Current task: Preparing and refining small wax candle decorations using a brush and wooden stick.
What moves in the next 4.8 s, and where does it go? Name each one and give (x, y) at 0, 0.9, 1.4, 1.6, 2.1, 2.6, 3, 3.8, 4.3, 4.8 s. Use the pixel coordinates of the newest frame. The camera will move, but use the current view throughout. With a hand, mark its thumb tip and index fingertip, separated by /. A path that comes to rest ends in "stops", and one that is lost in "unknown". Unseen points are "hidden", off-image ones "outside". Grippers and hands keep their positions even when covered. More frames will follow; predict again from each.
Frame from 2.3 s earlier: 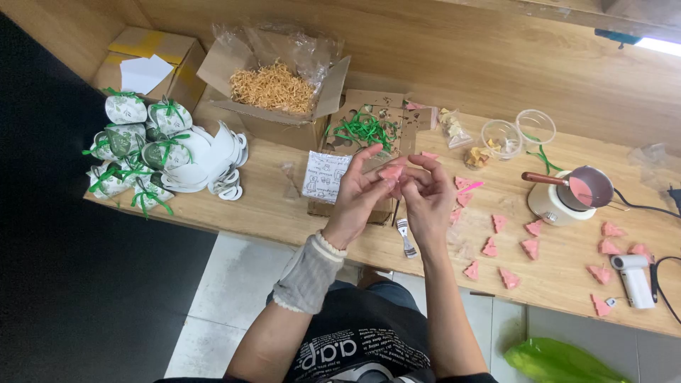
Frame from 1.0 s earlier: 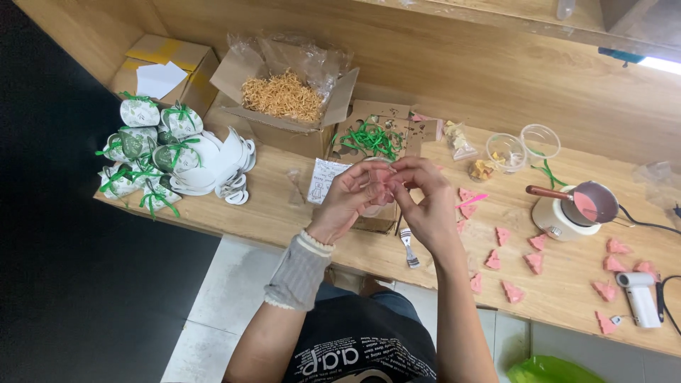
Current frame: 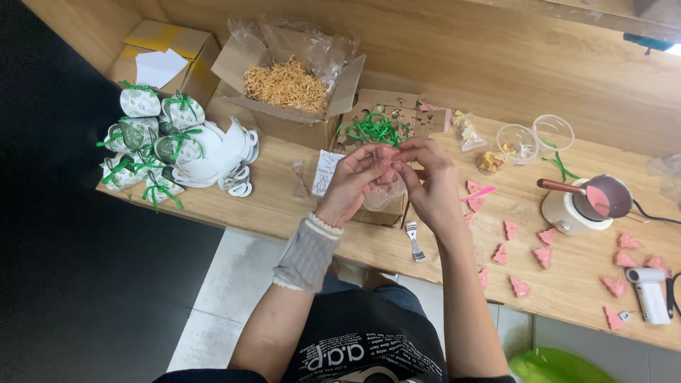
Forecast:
pink tree-shaped wax candle: (386, 165) (399, 169) (398, 176) (395, 170) (403, 164) (397, 156) (400, 157) (398, 169) (396, 173) (396, 175)
small clear plastic mold: (379, 163) (287, 190) (275, 199) (278, 197) (291, 190) stops
small metal fork: (414, 243) (414, 243) (414, 243) (414, 243) (414, 243) (414, 243) (417, 240) (439, 170) (437, 161) (436, 162)
left hand: (382, 161)/(387, 148) (287, 190)/(289, 183) (278, 203)/(271, 200) (322, 181)/(314, 168) (390, 170)/(401, 151) (381, 157)/(393, 144) (385, 151)/(399, 146) (392, 181)/(402, 158) (392, 186)/(403, 162) (392, 188)/(402, 162)
right hand: (397, 165)/(395, 158) (407, 172)/(410, 165) (407, 179)/(409, 171) (403, 172)/(408, 167) (412, 167)/(409, 166) (463, 169)/(451, 179) (413, 256)/(426, 251) (445, 174)/(446, 170) (445, 167)/(446, 164) (444, 167)/(447, 165)

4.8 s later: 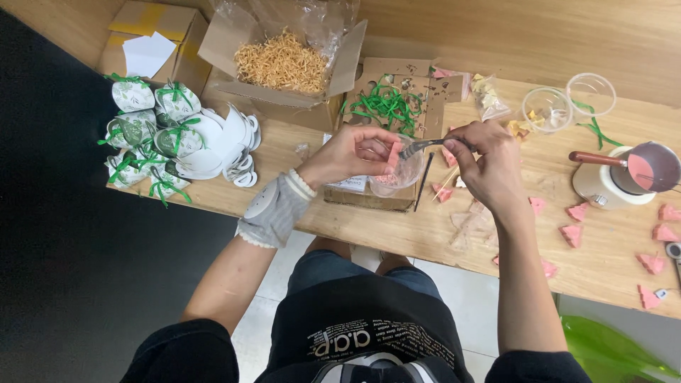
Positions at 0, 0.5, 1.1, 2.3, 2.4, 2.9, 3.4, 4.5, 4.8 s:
pink tree-shaped wax candle: (394, 156) (393, 155) (392, 158) (385, 141) (386, 142) (384, 145) (383, 143) (383, 147) (387, 140)
small metal fork: (434, 143) (434, 140) (437, 134) (431, 156) (424, 154) (426, 152) (432, 155) (434, 148) (428, 149)
left hand: (389, 172)/(400, 141) (387, 171)/(398, 140) (386, 173)/(398, 145) (380, 160)/(389, 126) (379, 160)/(388, 125) (383, 163)/(388, 131) (379, 158)/(382, 129) (370, 131)/(392, 133) (387, 151)/(398, 132)
right hand: (447, 145)/(450, 141) (449, 142)/(451, 137) (446, 137)/(448, 132) (443, 156)/(447, 154) (436, 156)/(440, 154) (437, 154)/(440, 154) (442, 157)/(444, 157) (446, 150)/(446, 148) (440, 151)/(443, 150)

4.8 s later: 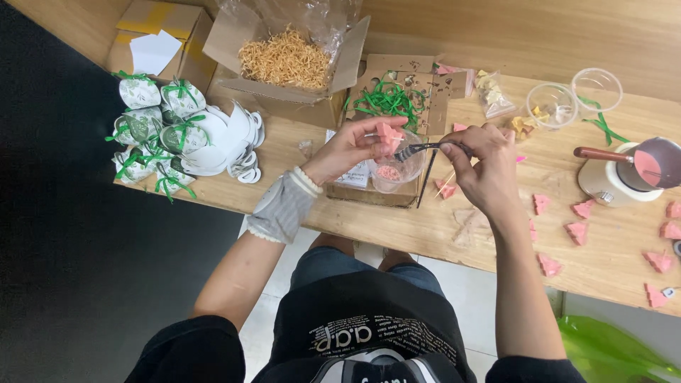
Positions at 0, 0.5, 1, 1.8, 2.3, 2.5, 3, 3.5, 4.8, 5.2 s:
pink tree-shaped wax candle: (389, 137) (392, 137) (389, 138) (392, 149) (397, 160) (398, 157) (395, 148) (384, 143) (395, 157) (388, 158)
small metal fork: (431, 146) (431, 146) (435, 136) (447, 167) (455, 173) (448, 193) (418, 216) stops
thin black brush: (427, 179) (427, 179) (427, 179) (427, 179) (427, 179) (427, 179) (427, 179) (429, 169) (471, 150) (456, 147)
left hand: (389, 148)/(401, 129) (392, 148)/(402, 135) (388, 149)/(399, 133) (393, 162)/(398, 140) (394, 168)/(402, 146) (392, 165)/(401, 143) (401, 158)/(399, 135) (392, 152)/(388, 129) (385, 167)/(406, 133) (380, 167)/(400, 129)
right hand: (443, 148)/(446, 146) (444, 145)/(447, 141) (446, 140)/(449, 137) (459, 163)/(458, 173) (463, 170)/(462, 171) (460, 192)/(455, 193) (438, 218)/(445, 227) (431, 168)/(434, 168) (464, 144)/(453, 139) (448, 139)/(442, 139)

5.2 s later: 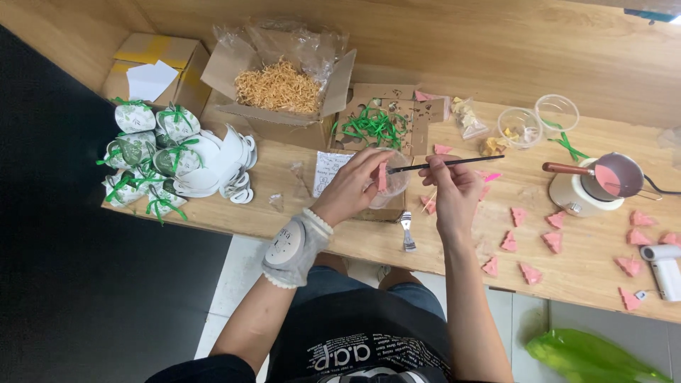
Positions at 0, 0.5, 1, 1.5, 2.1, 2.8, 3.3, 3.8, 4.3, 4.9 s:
pink tree-shaped wax candle: (382, 177) (383, 177) (380, 169) (377, 165) (379, 169) (375, 167) stops
thin black brush: (446, 163) (450, 161) (440, 166) (445, 169) (445, 169) (433, 173) (442, 167) (438, 170) (444, 172) (430, 175)
right hand: (435, 159)/(429, 159) (435, 158)/(432, 157) (428, 162)/(424, 160) (425, 164)/(422, 161) (423, 164)/(422, 162) (417, 170)/(416, 166) (430, 162)/(427, 160) (426, 165)/(421, 162) (433, 167)/(429, 164) (419, 170)/(417, 167)

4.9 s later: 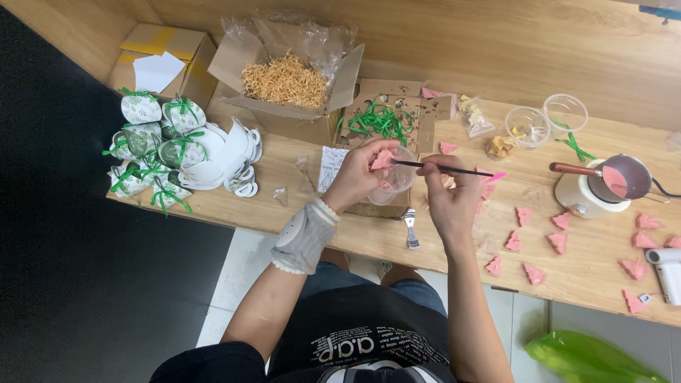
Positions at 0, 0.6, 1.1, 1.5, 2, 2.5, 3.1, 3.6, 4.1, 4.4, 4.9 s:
thin black brush: (443, 168) (441, 166) (439, 164) (435, 172) (436, 173) (450, 167) (444, 170) (439, 165) (439, 169) (450, 160) (476, 167)
left hand: (387, 173)/(398, 146) (377, 173)/(401, 140) (378, 173)/(400, 133) (378, 173)/(402, 133) (387, 182)/(402, 136) (384, 170)/(394, 147) (387, 174)/(391, 148) (382, 176)/(395, 144) (382, 174)/(393, 142) (383, 166)/(393, 134) (379, 158)/(387, 133)
right hand: (427, 165)/(426, 162) (434, 162)/(431, 160) (427, 164)/(425, 155) (419, 170)/(418, 166) (420, 174)/(418, 170) (438, 166)/(431, 163) (428, 166)/(426, 161) (429, 163)/(426, 160) (429, 170)/(427, 167) (436, 160)/(430, 157) (460, 167)/(454, 162)

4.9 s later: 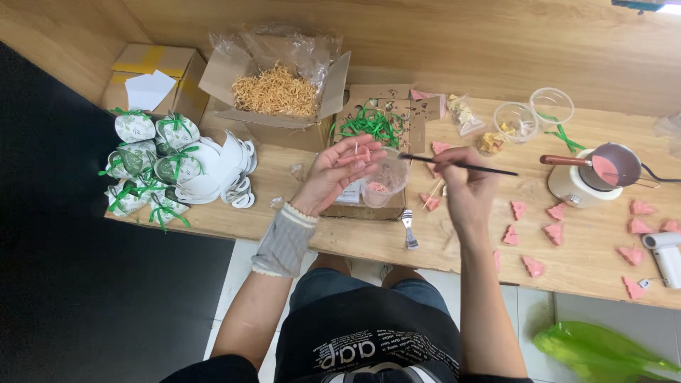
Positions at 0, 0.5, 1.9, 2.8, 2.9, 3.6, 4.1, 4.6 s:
pink tree-shaped wax candle: (354, 156) (343, 187) (546, 255) (549, 241) stops
thin black brush: (459, 165) (454, 201) (450, 208) stops
left hand: (363, 163)/(370, 138) (352, 196)/(353, 165) (430, 257)/(441, 248) (395, 150)/(414, 121) (368, 148)/(390, 108) (315, 114)/(322, 69) (326, 226)/(330, 198) (351, 211)/(359, 193)
right hand: (443, 166)/(437, 161) (449, 223)/(458, 186) (541, 253)/(560, 249) (398, 220)/(416, 156) (374, 199)/(374, 133) (363, 245)/(352, 225) (434, 182)/(443, 164) (438, 183)/(451, 173)

